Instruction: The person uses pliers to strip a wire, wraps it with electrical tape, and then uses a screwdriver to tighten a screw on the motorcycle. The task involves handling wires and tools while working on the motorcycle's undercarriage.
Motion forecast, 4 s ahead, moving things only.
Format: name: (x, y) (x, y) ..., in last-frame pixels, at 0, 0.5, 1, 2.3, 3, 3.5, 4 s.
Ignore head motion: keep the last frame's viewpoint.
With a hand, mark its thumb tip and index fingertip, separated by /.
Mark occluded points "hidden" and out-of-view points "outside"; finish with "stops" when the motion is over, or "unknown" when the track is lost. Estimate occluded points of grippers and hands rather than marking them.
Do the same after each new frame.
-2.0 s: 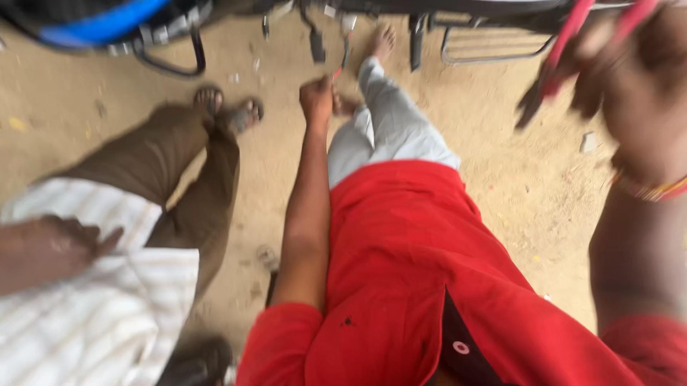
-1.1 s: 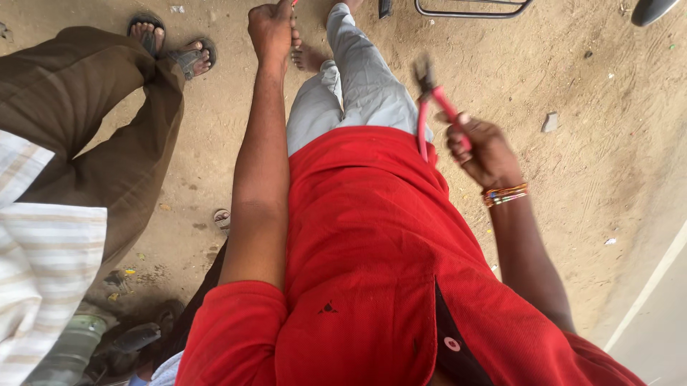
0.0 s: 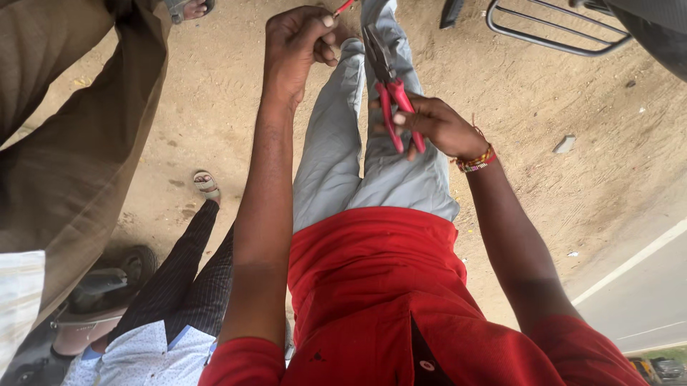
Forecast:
red-handled pliers: (390, 90) (385, 57) (394, 60) (405, 62) (407, 56) (406, 56) (399, 57)
red wire with ring terminal: (343, 9) (364, 7) (375, 8) hidden hidden (367, 17) outside
left hand: (327, 19)/(333, 21) (344, 19)/(352, 28) (360, 18)/(362, 27) (369, 17)/(372, 14) (366, 16)/(371, 10) (402, 36)/(395, 18) (409, 31)/(411, 37)
right hand: (400, 117)/(383, 109) (379, 73)/(374, 69) (380, 71)/(397, 82) (387, 75)/(411, 85) (389, 73)/(406, 69) (391, 70)/(416, 80) (398, 101)/(399, 120)

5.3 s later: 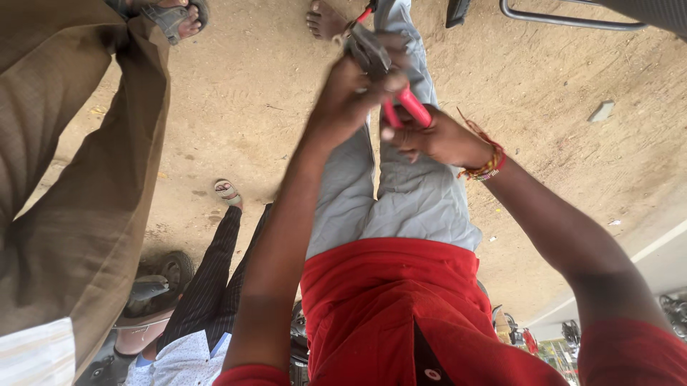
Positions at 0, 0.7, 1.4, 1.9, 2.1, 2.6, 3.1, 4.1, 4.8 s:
red-handled pliers: (391, 86) (388, 97) (386, 97) (385, 94) (383, 89) (385, 94) (386, 91) (359, 91) (330, 86)
red wire with ring terminal: (364, 15) (353, 33) (349, 37) (348, 36) (344, 37) (351, 32) (356, 30) (327, 30) hidden
left hand: (396, 72)/(396, 57) (334, 60)/(337, 49) (326, 71)/(328, 53) (326, 65)/(333, 61) (324, 65)/(330, 69) (322, 58)/(338, 67) (330, 58)/(344, 67) (387, 94)/(379, 78) (354, 111)/(354, 111)
right hand: (384, 136)/(385, 140) (393, 132)/(389, 131) (389, 133)/(399, 133) (390, 124)/(390, 120) (387, 120)/(396, 110) (385, 124)/(382, 123) (386, 122)/(386, 120) (380, 167)/(380, 146) (316, 84)/(325, 73)

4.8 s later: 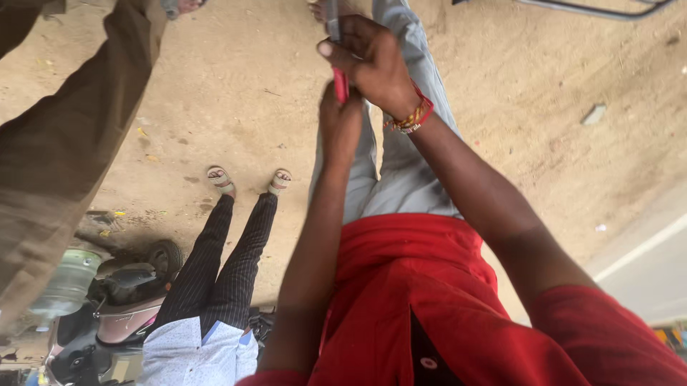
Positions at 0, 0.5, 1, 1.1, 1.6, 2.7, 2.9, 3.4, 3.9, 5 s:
red-handled pliers: (337, 56) (333, 75) (340, 69) (338, 52) (394, 50) (407, 40) (410, 47) (415, 49) (413, 50) (409, 62)
left hand: (359, 85)/(359, 86) (364, 81)/(338, 74) (355, 84)/(348, 77) (356, 87)/(350, 79) (346, 34)/(340, 31) (362, 7)/(375, 17) (365, 11)/(377, 20) (369, 10)/(371, 24) (367, 11)/(380, 18) (355, 19)/(353, 25)
right hand: (324, 49)/(334, 41) (311, 44)/(320, 48) (330, 68)/(334, 51) (332, 82)/(338, 62) (384, 90)/(385, 78) (409, 60)/(408, 19) (406, 59)/(407, 31) (408, 59)/(420, 54) (403, 69)/(399, 59) (399, 86)/(407, 75)

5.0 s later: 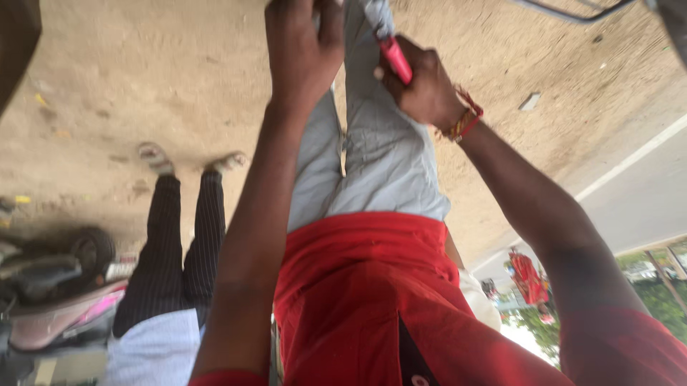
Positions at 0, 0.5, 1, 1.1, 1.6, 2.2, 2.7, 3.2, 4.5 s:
red-handled pliers: (389, 44) (388, 40) (391, 38) (390, 36) (385, 33) (379, 47) (352, 42) (319, 32) hidden
left hand: outside outside/(343, 4) outside/(344, 4) outside/(342, 4) outside/(342, 0) (383, 30)/(359, 16) (383, 46)/(356, 27) (342, 70)/(335, 51) (314, 64)/(303, 55)
right hand: (377, 70)/(386, 58) (381, 63)/(372, 41) (386, 57)/(383, 39) (384, 58)/(382, 41) (378, 57)/(380, 46) (372, 73)/(377, 61) (355, 106)/(364, 104) (368, 58)/(372, 30) outside

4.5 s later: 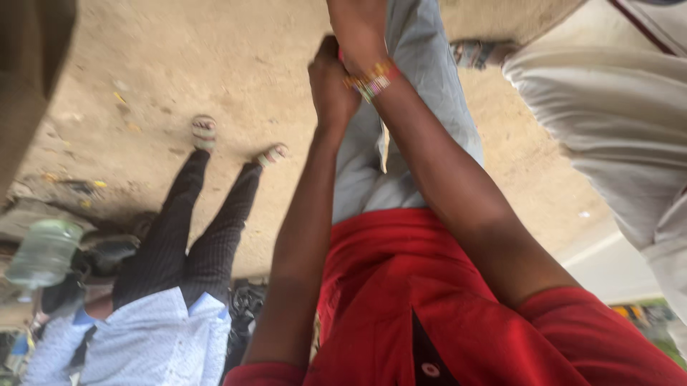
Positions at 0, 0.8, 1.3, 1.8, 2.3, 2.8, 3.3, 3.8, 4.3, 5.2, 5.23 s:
red-handled pliers: hidden (428, 18) (440, 46) (429, 47) (429, 46) (427, 47) (432, 45) (432, 40) (433, 39) (350, 40) (353, 41)
left hand: (359, 56)/(349, 47) outside outside outside outside outside outside outside outside (367, 55)/(369, 54) (369, 58)/(371, 54)
right hand: outside (411, 63)/(410, 60) (437, 85)/(434, 78) (426, 88)/(425, 80) (420, 73)/(433, 75) (424, 73)/(418, 73) (427, 67)/(434, 52) (420, 67)/(413, 57) (430, 65)/(436, 45) (405, 69)/(419, 21) (395, 63)/(409, 12)

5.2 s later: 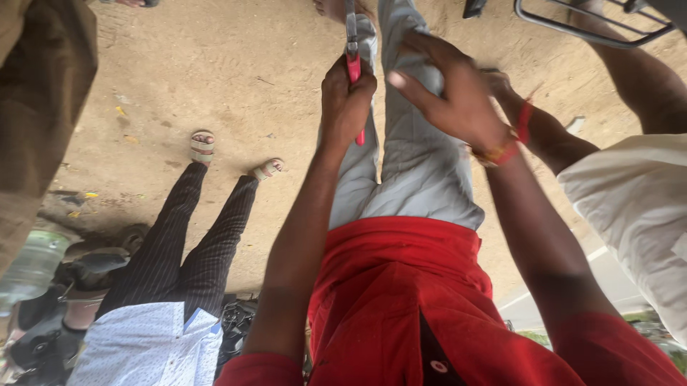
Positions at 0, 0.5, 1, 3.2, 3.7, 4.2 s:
red-handled pliers: (353, 62) (357, 60) (373, 13) hidden (363, 77) (330, 104)
left hand: (368, 78)/(370, 75) (381, 91)/(371, 88) (379, 79)/(357, 66) (385, 101)/(378, 95) (374, 101)/(362, 73) (348, 136)/(336, 101)
right hand: (392, 83)/(406, 38) (349, 44)/(350, 34) (327, 7)/(354, 37) unknown

